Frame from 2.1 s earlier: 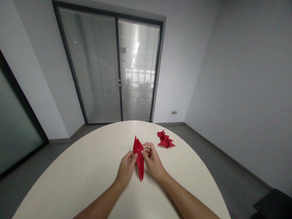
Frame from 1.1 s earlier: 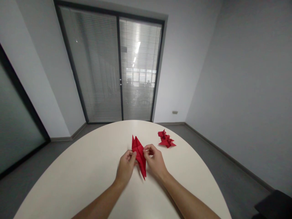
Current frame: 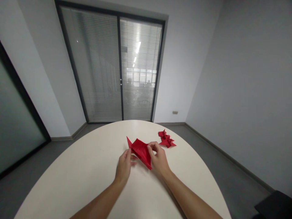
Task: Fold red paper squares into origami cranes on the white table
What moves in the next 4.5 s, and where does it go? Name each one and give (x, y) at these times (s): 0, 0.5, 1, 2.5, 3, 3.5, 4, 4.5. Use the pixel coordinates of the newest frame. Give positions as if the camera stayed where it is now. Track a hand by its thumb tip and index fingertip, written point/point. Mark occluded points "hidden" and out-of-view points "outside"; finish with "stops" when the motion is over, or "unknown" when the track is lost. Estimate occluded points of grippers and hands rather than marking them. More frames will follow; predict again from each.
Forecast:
red origami paper: (141, 152) (141, 153) (146, 154) (147, 154) (137, 150) (140, 150) (142, 150) (142, 153)
left hand: (132, 148)/(135, 152) (137, 151)/(136, 155) (139, 152)/(141, 153) unknown
right hand: (148, 146)/(147, 148) (144, 149)/(143, 149) (146, 149)/(148, 148) (150, 146)/(149, 142) (148, 148)/(148, 141) (145, 151)/(144, 140) (152, 143)/(149, 144) (153, 142)/(151, 145)

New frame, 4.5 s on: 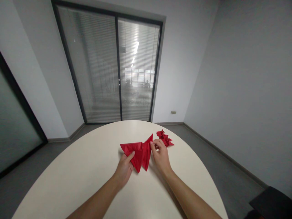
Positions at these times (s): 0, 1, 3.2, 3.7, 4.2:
red origami paper: (139, 153) (144, 150) (91, 163) stops
red origami paper crane: (167, 142) (167, 142) (167, 142) (169, 149) (149, 157)
left hand: (137, 151)/(136, 147) (132, 149)/(130, 147) (171, 154)/(171, 145) (169, 151)/(173, 145) (149, 158)/(151, 153)
right hand: (150, 142)/(149, 145) (154, 147)/(153, 143) unknown

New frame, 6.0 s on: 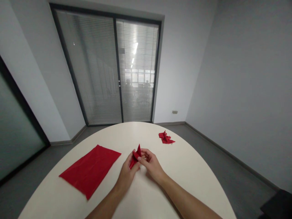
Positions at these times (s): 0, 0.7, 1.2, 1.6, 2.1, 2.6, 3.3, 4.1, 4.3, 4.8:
left hand: (141, 159)/(139, 152) (137, 156)/(134, 150) (128, 151)/(135, 152) (137, 156)/(140, 159) (134, 155)/(135, 157) (142, 161)/(142, 165) (135, 155)/(141, 157) (138, 156)/(138, 157) (136, 155)/(139, 156) (139, 158)/(132, 148)
right hand: (138, 157)/(137, 151) (135, 159)/(137, 148) (140, 154)/(142, 146) (145, 147)/(147, 142) (151, 143)/(147, 142) (153, 141)/(150, 138) (142, 152)/(141, 151) (139, 159)/(140, 150) (141, 158)/(141, 148) (142, 156)/(140, 150)

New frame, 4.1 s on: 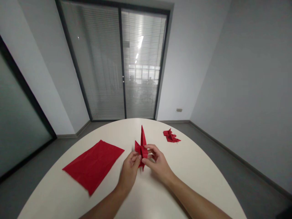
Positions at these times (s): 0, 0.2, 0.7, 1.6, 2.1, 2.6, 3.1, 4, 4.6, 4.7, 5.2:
red origami paper crane: (142, 150) (143, 150) (144, 152) (147, 151) (145, 152) (146, 153) (147, 152) (148, 152) (145, 153) (145, 152) (144, 154)
left hand: (142, 154)/(142, 155) (140, 153)/(143, 154) (143, 156)/(136, 145) (145, 161)/(144, 159) (143, 159)/(143, 157) (141, 158)/(143, 157) (139, 157)/(141, 153) (137, 155)/(140, 151) (138, 155)/(139, 155) (137, 155)/(137, 155) (134, 154)/(134, 149)
right hand: (143, 157)/(144, 148) (145, 157)/(145, 146) (146, 154)/(144, 148) (149, 148)/(150, 152) (147, 151)/(147, 153) (145, 154)/(146, 153) (147, 154)/(150, 153) (147, 160)/(146, 153) (148, 155)/(146, 150) (149, 153)/(146, 150) (147, 166)/(139, 165)

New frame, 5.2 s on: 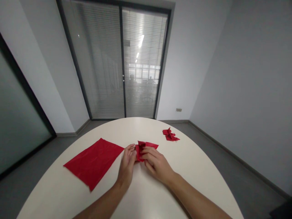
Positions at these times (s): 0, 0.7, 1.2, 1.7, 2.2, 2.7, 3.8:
red origami paper crane: (144, 150) (144, 149) (144, 153) (142, 154) (141, 152) (137, 152) (147, 162)
left hand: (134, 150)/(134, 145) (137, 152)/(140, 148) (132, 151)/(137, 149) (136, 151)/(135, 144) (137, 156)/(136, 143) (136, 155)/(132, 141) (144, 165)/(149, 152)
right hand: (146, 161)/(139, 160) (147, 153)/(150, 152) (153, 147)/(151, 144) (148, 151)/(150, 149) (147, 155)/(145, 143) (145, 158)/(141, 150) (151, 146)/(152, 140)

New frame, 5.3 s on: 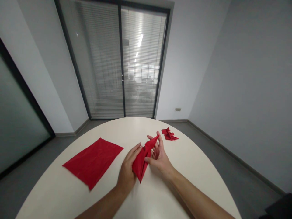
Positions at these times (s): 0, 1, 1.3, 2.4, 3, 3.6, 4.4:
red origami paper crane: (144, 159) (144, 151) (144, 154) (148, 157) (146, 150) (137, 149) (139, 159)
left hand: (142, 161)/(143, 146) (136, 157)/(139, 144) (137, 158)/(141, 146) (136, 166)/(146, 152) (132, 158)/(135, 147) (123, 145)/(125, 153) (127, 152)/(128, 158)
right hand: (145, 158)/(158, 132) (152, 143)/(149, 142) (149, 146)/(149, 142) (150, 143)/(149, 144) (156, 140)/(158, 140) (152, 145)/(150, 143) (152, 147)/(150, 144)

